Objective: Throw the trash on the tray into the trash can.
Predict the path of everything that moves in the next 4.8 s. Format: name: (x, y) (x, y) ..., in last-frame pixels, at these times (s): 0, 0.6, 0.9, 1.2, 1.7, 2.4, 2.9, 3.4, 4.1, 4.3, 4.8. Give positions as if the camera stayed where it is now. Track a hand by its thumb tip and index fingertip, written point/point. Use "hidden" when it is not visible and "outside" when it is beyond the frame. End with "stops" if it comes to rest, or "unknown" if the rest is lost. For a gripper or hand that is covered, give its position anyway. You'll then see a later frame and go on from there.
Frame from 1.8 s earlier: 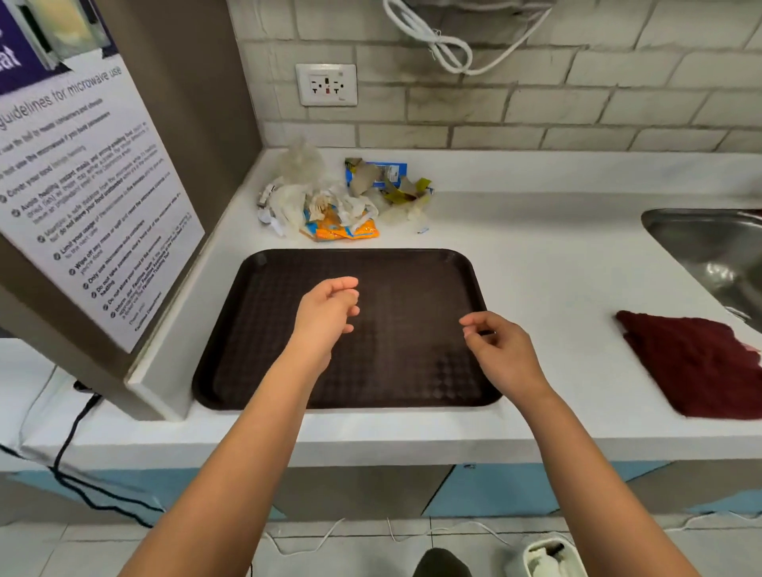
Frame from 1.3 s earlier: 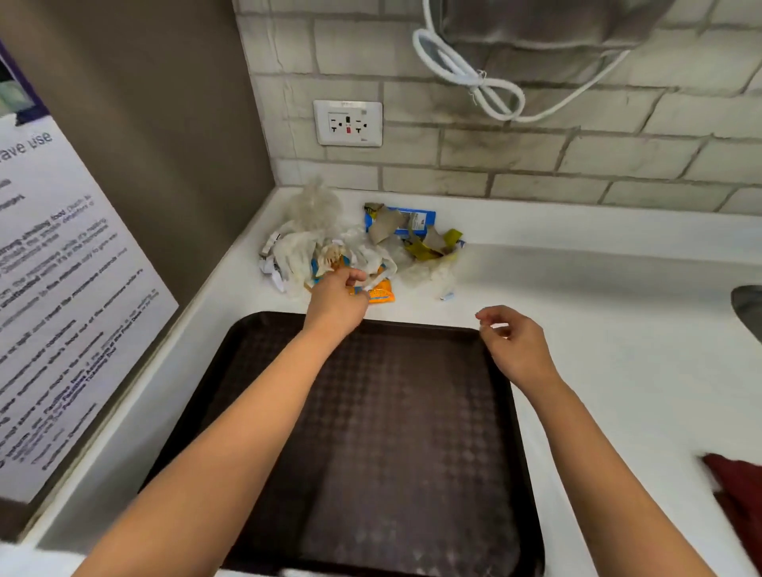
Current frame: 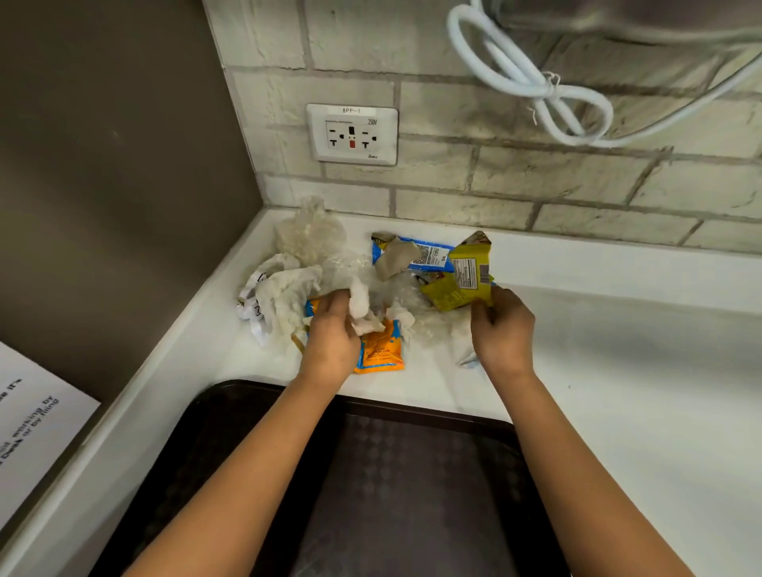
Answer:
crumpled stained tissue: (362, 309) (353, 300) (379, 318) (404, 423) outside outside outside outside outside stops
yellow carton piece with barcode: (464, 276) (472, 308) (501, 332) (564, 462) outside outside outside outside outside outside outside
left hand: (341, 316)/(350, 292) (343, 300)/(343, 284) (374, 329)/(380, 310) (405, 465)/(416, 448) outside outside outside outside outside outside outside
right hand: (482, 303)/(473, 305) (480, 337)/(472, 328) (503, 372)/(494, 357) (563, 512)/(563, 499) outside outside outside outside outside outside outside

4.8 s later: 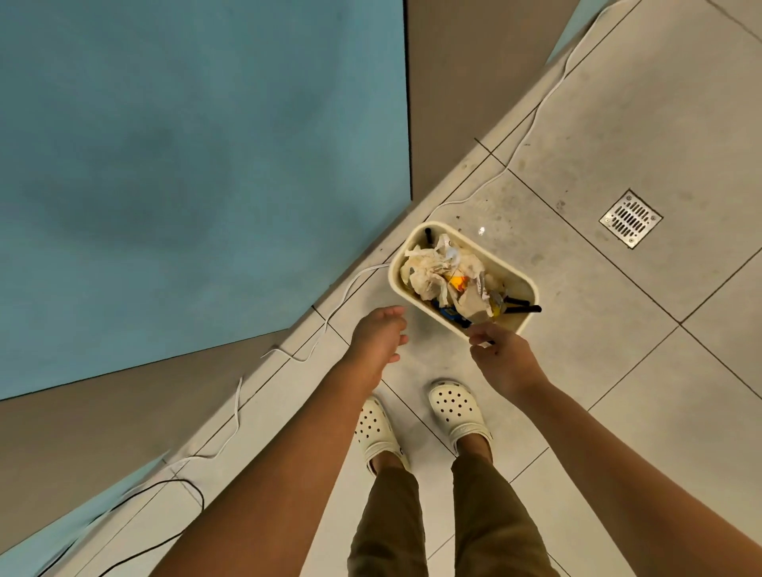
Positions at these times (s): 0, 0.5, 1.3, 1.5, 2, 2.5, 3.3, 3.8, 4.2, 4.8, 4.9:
left hand: (398, 322)/(405, 309) (250, 396)/(258, 339) unknown
right hand: (478, 346)/(462, 332) (365, 368)/(274, 322) unknown

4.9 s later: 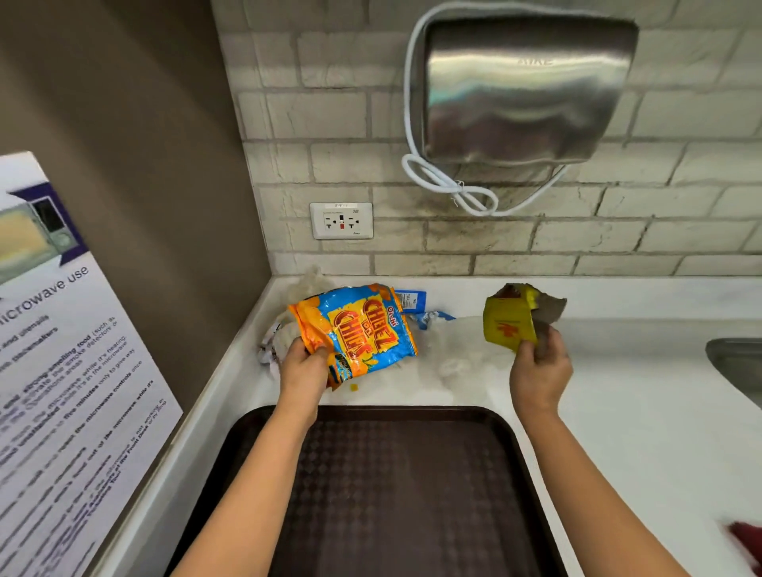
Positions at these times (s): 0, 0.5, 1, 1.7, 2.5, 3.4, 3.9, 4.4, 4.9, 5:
orange and blue snack bag: (355, 331) (388, 353) (446, 346) (409, 339) (505, 531) outside outside outside outside outside
torn yellow carton with red logo: (520, 316) (543, 337) (572, 317) (568, 361) (695, 549) outside outside outside outside outside
left hand: (326, 345)/(330, 336) (362, 361)/(365, 357) (417, 353)/(417, 349) (383, 365)/(381, 360) (448, 569)/(458, 571) outside outside outside outside outside
right hand: (528, 343)/(528, 319) (546, 363)/(556, 342) (575, 340)/(589, 323) (583, 393)/(591, 366) outside outside outside outside outside outside

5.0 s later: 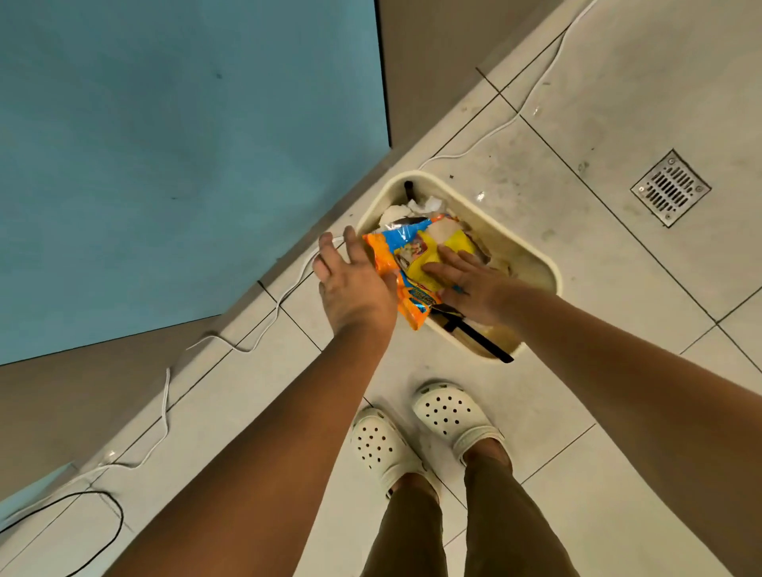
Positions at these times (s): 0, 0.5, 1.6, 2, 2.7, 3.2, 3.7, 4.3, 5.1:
orange and blue snack bag: (399, 264) (415, 263) stops
torn yellow carton with red logo: (438, 250) (457, 253) (464, 275) stops
left hand: (389, 265)/(347, 225) (359, 246)/(343, 213) (281, 349)/(308, 289) unknown
right hand: (436, 290)/(423, 261) (426, 294)/(419, 263) (475, 374)/(441, 328) unknown

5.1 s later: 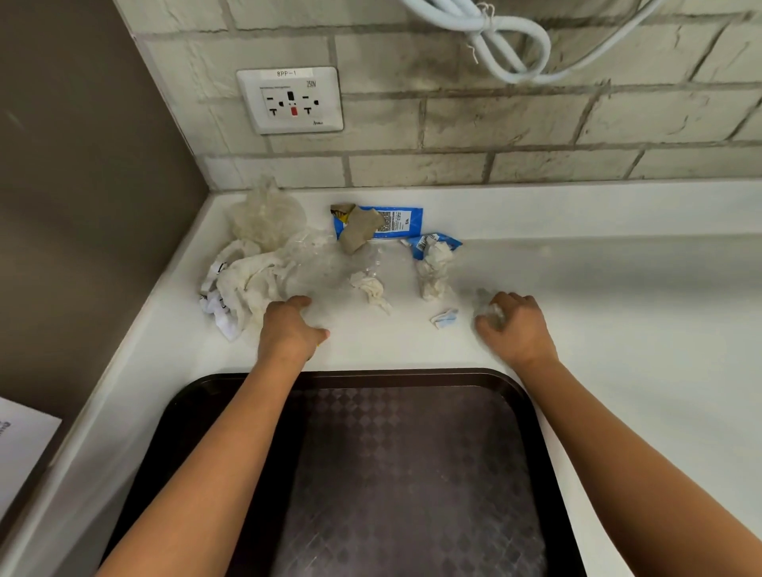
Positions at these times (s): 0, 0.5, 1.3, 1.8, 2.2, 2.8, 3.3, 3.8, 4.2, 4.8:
clear plastic wrapper with yellow dot: (317, 297) (310, 289) outside outside outside outside outside outside outside hidden
crumpled translucent plastic bag: (489, 309) (563, 326) outside outside outside outside outside outside outside outside
left hand: (322, 325)/(306, 297) (296, 318)/(301, 284) outside outside outside outside outside outside outside outside
right hand: (493, 313)/(494, 312) (557, 315)/(572, 319) outside outside outside outside outside outside outside outside

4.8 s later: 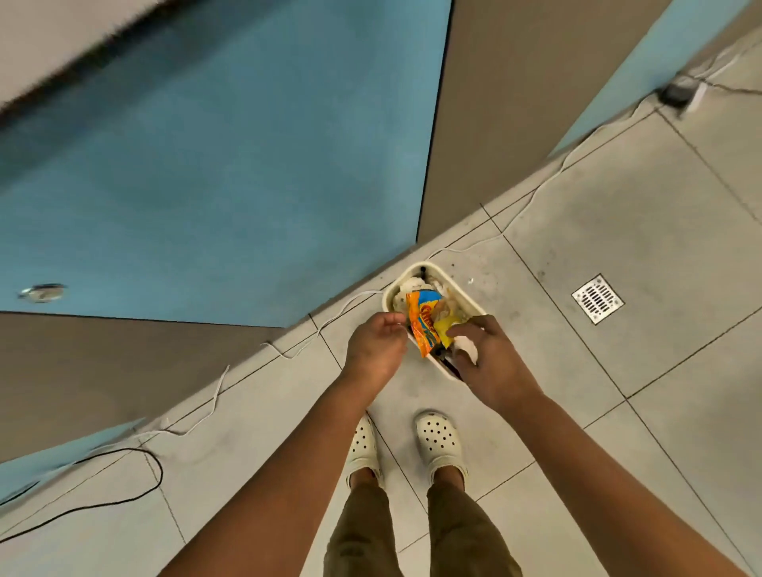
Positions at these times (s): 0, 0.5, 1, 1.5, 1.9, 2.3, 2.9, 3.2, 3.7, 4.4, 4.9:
right hand: (461, 341)/(448, 323) (112, 351)/outside unknown

